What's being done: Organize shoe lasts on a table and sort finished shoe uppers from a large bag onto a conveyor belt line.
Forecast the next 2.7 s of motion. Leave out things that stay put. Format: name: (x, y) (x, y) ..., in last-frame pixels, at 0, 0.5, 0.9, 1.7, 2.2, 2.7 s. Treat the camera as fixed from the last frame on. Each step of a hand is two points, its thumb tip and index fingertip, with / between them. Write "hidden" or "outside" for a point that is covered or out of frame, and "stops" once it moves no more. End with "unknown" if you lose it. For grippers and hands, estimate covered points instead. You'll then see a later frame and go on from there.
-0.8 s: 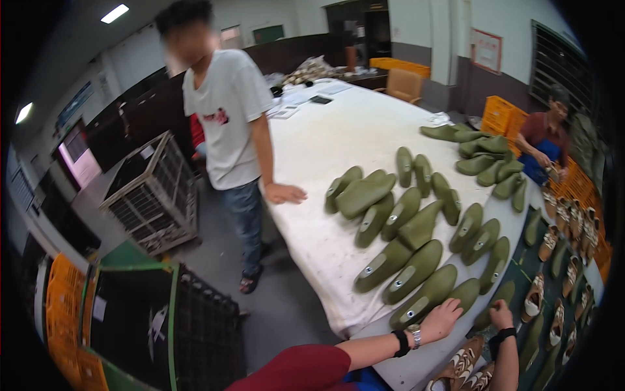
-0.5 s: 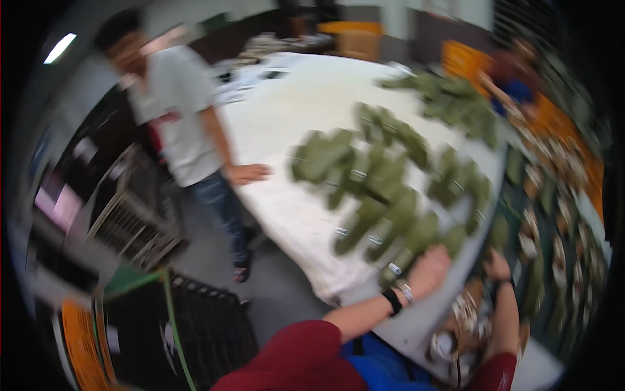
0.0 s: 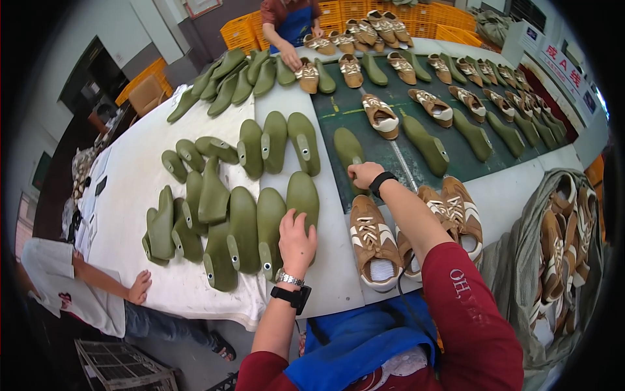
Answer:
green shoe last: (350, 155) (373, 161) stops
brown and white shoe upper: (437, 212) (437, 212) (438, 230) (396, 236) (379, 247) (403, 193)
left hand: (311, 228)/(303, 215) (304, 226)/(297, 214) (306, 229)/(301, 216) (328, 206)/(328, 187) (311, 205)/(323, 209) (309, 232)/(302, 218)
right hand: (359, 179)/(356, 179) (429, 169)/(423, 152) (450, 277)/(455, 260) (461, 249)/(436, 242) (433, 260)/(419, 243) (460, 208)/(441, 204)

